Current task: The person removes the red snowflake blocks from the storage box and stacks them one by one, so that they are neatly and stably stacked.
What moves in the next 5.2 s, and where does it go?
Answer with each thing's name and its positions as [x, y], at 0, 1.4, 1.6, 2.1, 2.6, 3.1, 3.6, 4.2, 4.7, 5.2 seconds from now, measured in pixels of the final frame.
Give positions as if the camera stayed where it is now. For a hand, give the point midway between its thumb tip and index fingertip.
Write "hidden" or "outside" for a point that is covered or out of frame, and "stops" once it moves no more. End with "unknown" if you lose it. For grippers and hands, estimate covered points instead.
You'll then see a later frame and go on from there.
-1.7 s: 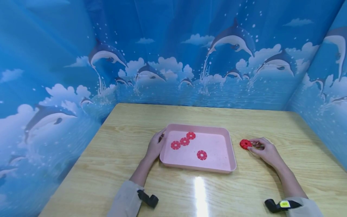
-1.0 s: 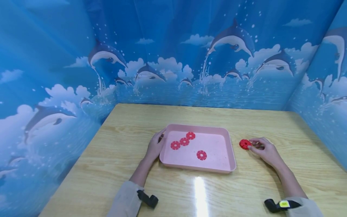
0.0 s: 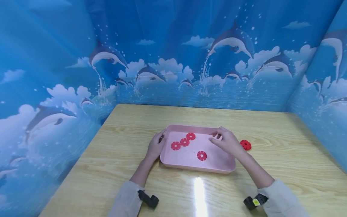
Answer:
red snowflake block: [184, 142] [184, 142] [185, 142] [189, 142] [199, 141] [205, 142] [218, 140] [237, 139] [246, 141] [247, 143]
right hand: [210, 138] [184, 143] [185, 143] [188, 143] [198, 143] [205, 144] [220, 141] [238, 140] [247, 142] [249, 143]

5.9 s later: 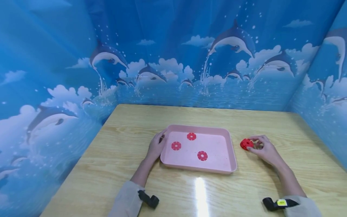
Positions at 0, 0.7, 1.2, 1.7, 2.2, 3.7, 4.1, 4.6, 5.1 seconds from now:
right hand: [249, 143] [248, 143] [248, 143] [248, 144] [248, 144] [187, 142] [177, 147] stops

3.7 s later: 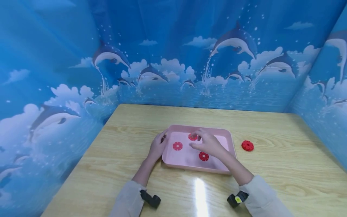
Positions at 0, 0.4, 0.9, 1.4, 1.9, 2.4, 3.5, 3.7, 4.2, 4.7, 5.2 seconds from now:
red snowflake block: [177, 146] [177, 146] [178, 146] [178, 146] [187, 142] [202, 141] [233, 139] [238, 138] [247, 139] [249, 141] [249, 143]
right hand: [189, 142] [179, 147] [179, 148] [179, 147] [187, 144] [202, 143] [235, 140] [240, 140] [249, 140] [251, 142] [252, 144]

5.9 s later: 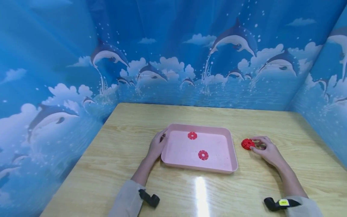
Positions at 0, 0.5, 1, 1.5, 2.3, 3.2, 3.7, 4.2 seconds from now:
right hand: [251, 143] [250, 143] [250, 143] [250, 143] [250, 142] [228, 135] [197, 136] [194, 137]

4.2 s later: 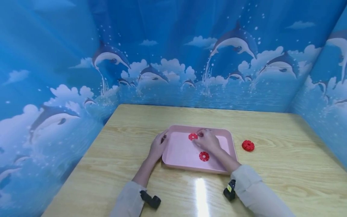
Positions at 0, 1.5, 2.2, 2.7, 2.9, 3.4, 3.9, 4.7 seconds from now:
red snowflake block: [193, 137] [202, 136] [219, 136] [235, 137] [242, 137] [250, 139] [251, 142] [249, 144]
right hand: [195, 138] [205, 138] [223, 138] [239, 138] [245, 138] [254, 141] [254, 143] [253, 144]

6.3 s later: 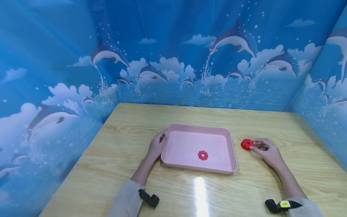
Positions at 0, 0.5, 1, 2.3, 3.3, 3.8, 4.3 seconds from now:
right hand: [252, 144] [252, 144] [252, 144] [216, 147] [204, 156] stops

